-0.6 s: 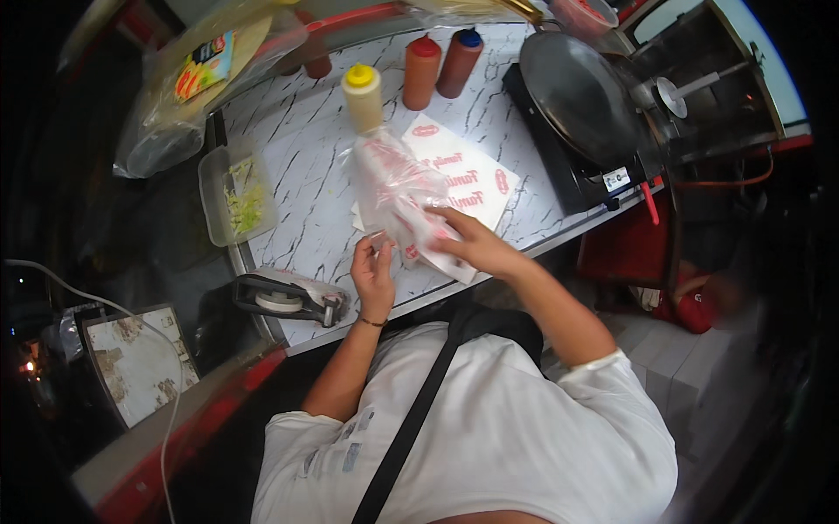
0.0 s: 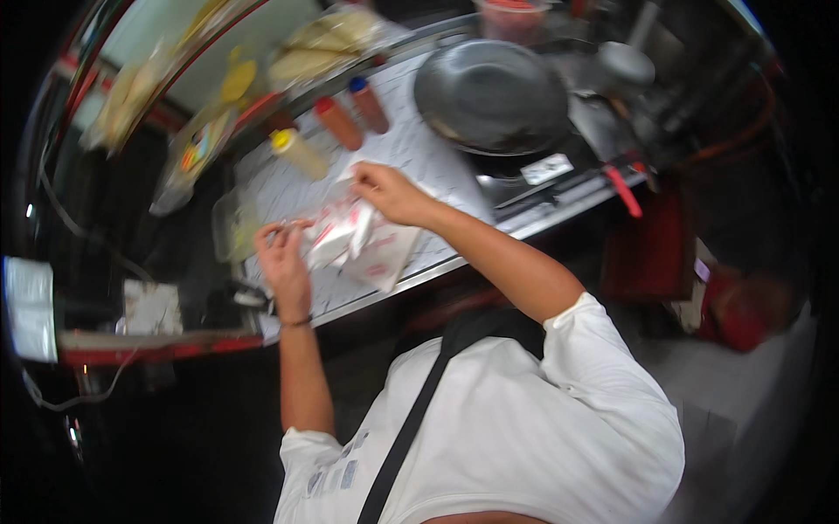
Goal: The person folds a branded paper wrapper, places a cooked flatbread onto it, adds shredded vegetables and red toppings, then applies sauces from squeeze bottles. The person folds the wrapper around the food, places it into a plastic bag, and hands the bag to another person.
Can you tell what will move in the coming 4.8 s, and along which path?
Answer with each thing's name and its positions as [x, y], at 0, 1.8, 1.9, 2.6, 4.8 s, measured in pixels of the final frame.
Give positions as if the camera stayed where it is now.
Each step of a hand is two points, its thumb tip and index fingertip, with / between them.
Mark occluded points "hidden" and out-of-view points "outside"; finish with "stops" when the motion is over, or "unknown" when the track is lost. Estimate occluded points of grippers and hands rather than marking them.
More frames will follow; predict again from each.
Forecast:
clear plastic bag with wrapped kebab: [337, 231] [705, 325] [707, 324] [702, 314] hidden
left hand: [294, 236]/[280, 223] [666, 330]/[678, 325] [664, 326]/[676, 321] [632, 309]/[645, 304] unknown
right hand: [352, 190]/[355, 189] [723, 336]/[729, 332] [727, 334]/[733, 328] [725, 328]/[737, 317] [591, 202]/[608, 168]

